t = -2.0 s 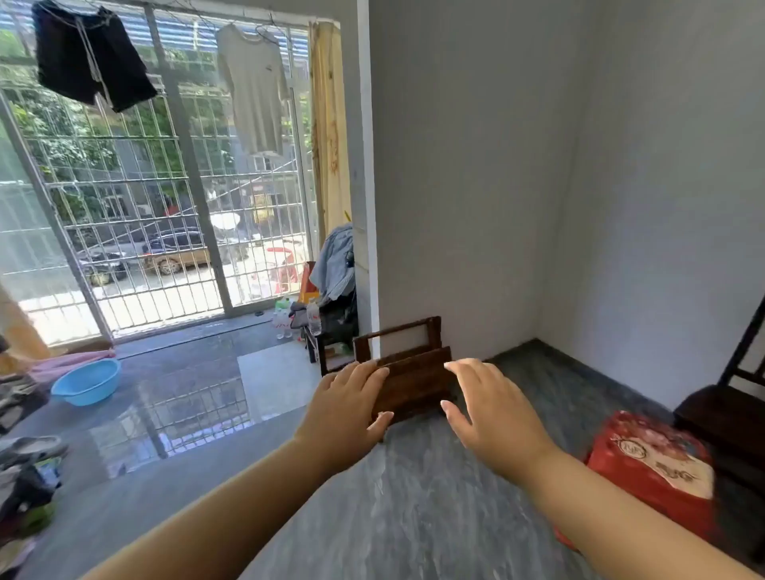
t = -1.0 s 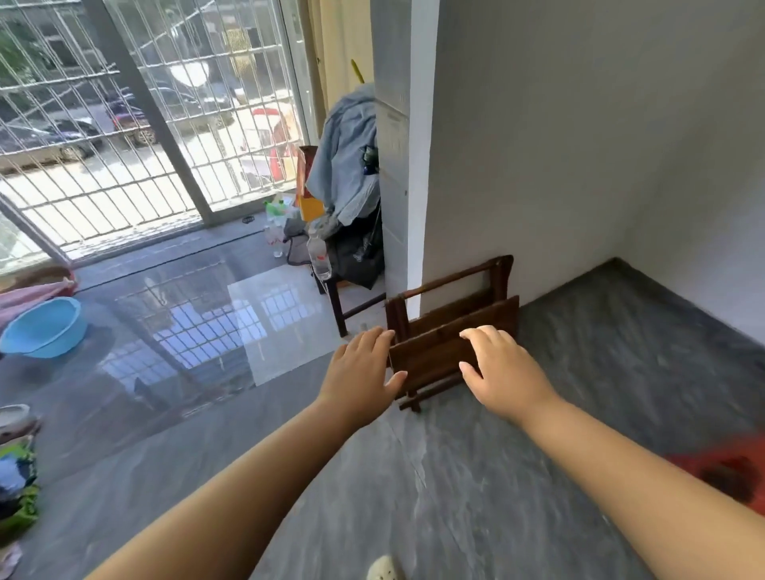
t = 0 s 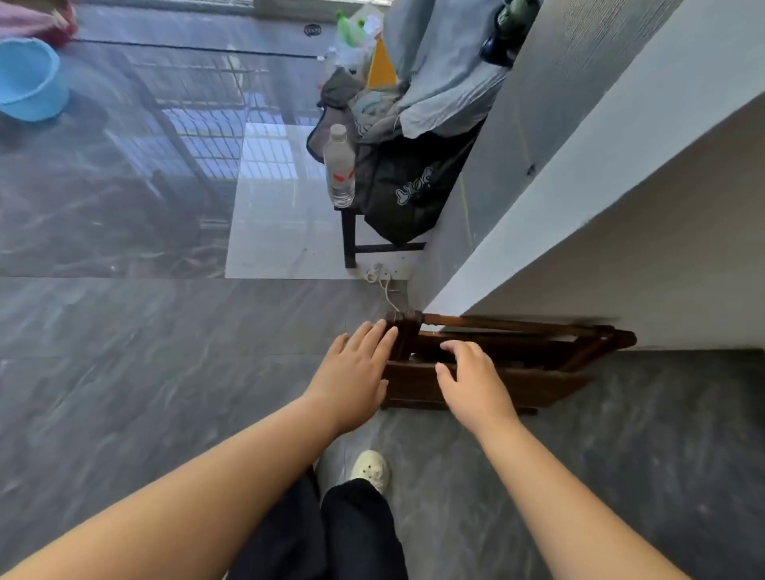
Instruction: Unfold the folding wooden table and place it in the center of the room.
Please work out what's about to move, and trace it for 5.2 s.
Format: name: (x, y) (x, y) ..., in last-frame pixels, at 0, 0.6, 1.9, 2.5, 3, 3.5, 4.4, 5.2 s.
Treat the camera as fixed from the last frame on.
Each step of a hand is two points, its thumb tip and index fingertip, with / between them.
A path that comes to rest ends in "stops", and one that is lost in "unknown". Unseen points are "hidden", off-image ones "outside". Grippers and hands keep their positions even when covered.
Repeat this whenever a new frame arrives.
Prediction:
folding wooden table: (500, 361) (500, 361) (532, 394) (540, 410) (497, 454) (379, 525) outside outside
left hand: (391, 371)/(395, 318) (404, 330)/(421, 295) (379, 389)/(415, 361) (391, 413)/(421, 389) (349, 543)/(376, 507) outside outside outside
right hand: (438, 357)/(440, 337) (424, 335)/(435, 307) (480, 372)/(468, 362) (479, 402)/(468, 393) (444, 504)/(431, 492) outside outside outside

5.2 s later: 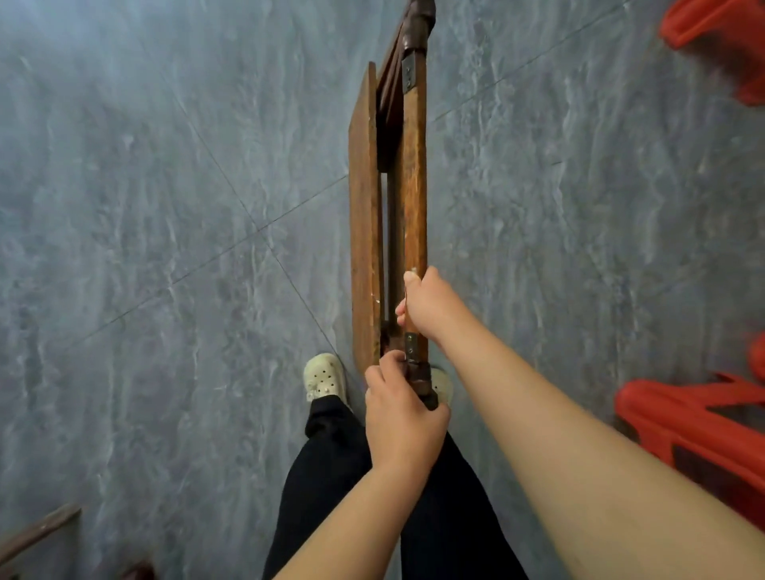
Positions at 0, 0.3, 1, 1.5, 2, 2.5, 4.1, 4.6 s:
folding wooden table: (390, 203) (346, 224) (335, 229) (347, 232) (369, 234) (351, 225) (258, 255) (248, 256)
left hand: (446, 393)/(405, 350) (407, 414)/(368, 366) (409, 423)/(374, 362) (340, 347)/(349, 313) (351, 300)/(372, 287) (322, 306)/(340, 303) (233, 344)/(233, 307) (233, 343)/(231, 306)
right hand: (406, 268)/(406, 280) (356, 281)/(359, 299) (344, 211)/(374, 182) (357, 207)/(378, 169) (373, 206)/(392, 170) (351, 209)/(371, 172) (374, 314)/(357, 289) unknown

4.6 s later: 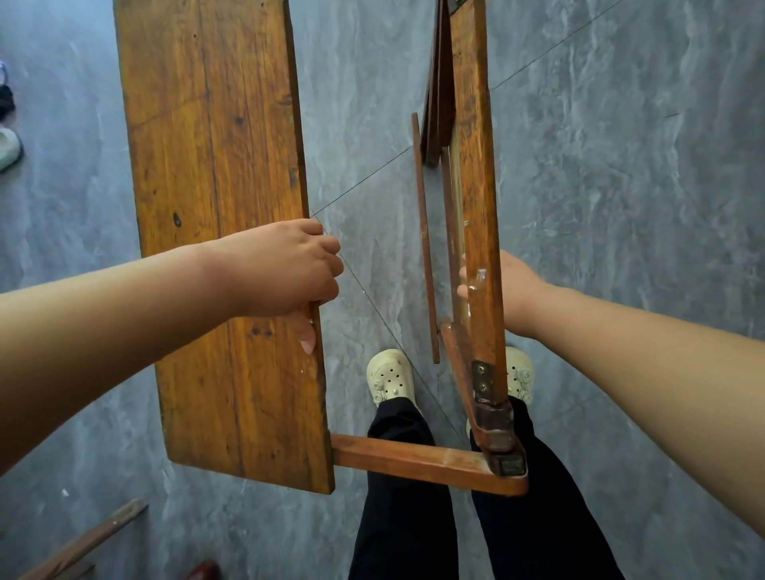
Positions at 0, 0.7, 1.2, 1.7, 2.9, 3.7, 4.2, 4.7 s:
folding wooden table: (341, 233) (365, 234) (429, 255) (463, 242) (472, 280) (487, 304) (517, 323) (559, 344)
left hand: (329, 349)/(318, 300) (322, 359)/(307, 306) (314, 375)/(297, 333) (344, 379)/(283, 342) (395, 357)/(319, 364) (440, 382)/(375, 388) (479, 402)/(415, 407) (565, 411)/(490, 410)

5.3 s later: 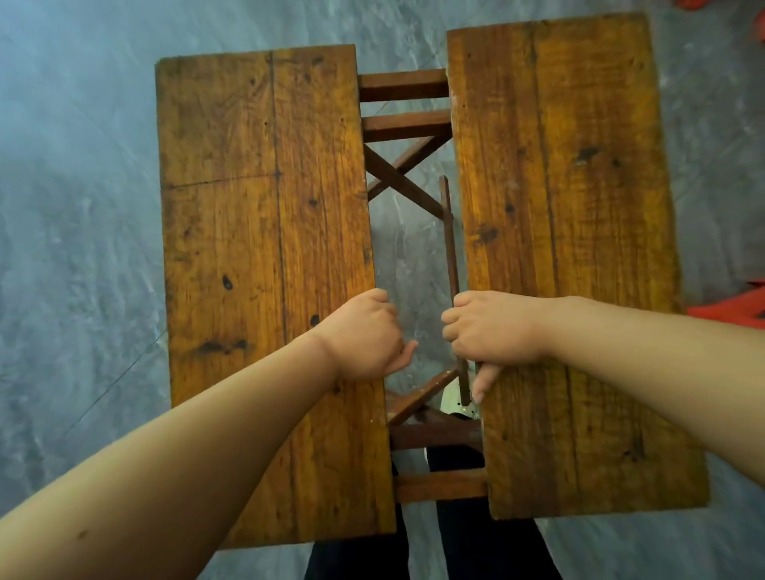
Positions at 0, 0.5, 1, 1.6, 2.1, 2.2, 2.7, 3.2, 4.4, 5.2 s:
folding wooden table: (416, 281) (415, 262) (407, 256) (408, 257) (406, 254) (405, 255) (402, 256) (403, 256) (403, 261) (401, 250)
left hand: (422, 337)/(379, 351) (432, 316)/(393, 329) (425, 323)/(389, 333) (409, 351)/(394, 331) (405, 351)/(392, 328) (405, 347)/(391, 328) (404, 346)/(401, 328) (398, 351)/(406, 325) (321, 338)/(266, 318) (327, 342)/(251, 336)
right hand: (468, 400)/(470, 348) (452, 381)/(453, 331) (430, 372)/(438, 330) (436, 353)/(441, 327) (423, 351)/(431, 320) (423, 351)/(430, 319) (432, 348)/(427, 328) (437, 339)/(422, 328) (510, 293)/(546, 258) (510, 286)/(574, 239)

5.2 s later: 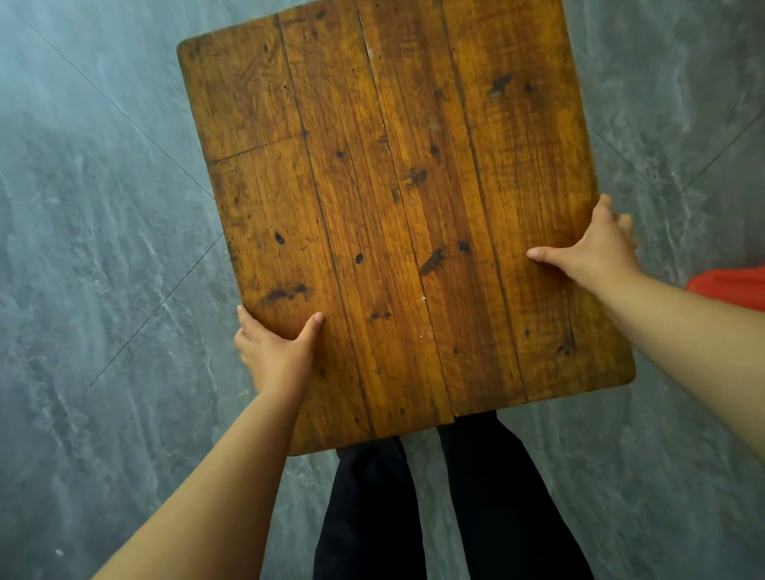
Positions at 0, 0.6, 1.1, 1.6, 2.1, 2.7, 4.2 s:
folding wooden table: (400, 206) (396, 173) (399, 174) (385, 187) (381, 192) (388, 196) (411, 199)
left hand: (320, 309)/(238, 302) (344, 293)/(263, 311) (348, 295)/(267, 315) (359, 314)/(283, 346) (337, 310)/(253, 329) (346, 314)/(269, 338) (372, 330)/(296, 348)
right hand: (526, 247)/(605, 191) (523, 164)/(587, 92) (523, 165)/(582, 90) (506, 147)/(553, 61) (506, 168)/(561, 93) (510, 158)/(563, 79) (537, 148)/(567, 64)

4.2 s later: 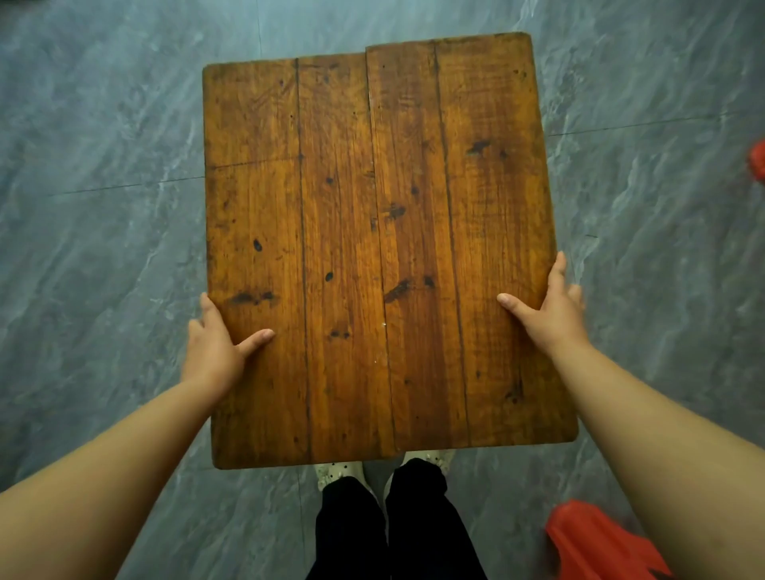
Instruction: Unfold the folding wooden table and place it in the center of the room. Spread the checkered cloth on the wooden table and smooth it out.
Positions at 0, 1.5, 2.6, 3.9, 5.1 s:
folding wooden table: (381, 251) (416, 251) stops

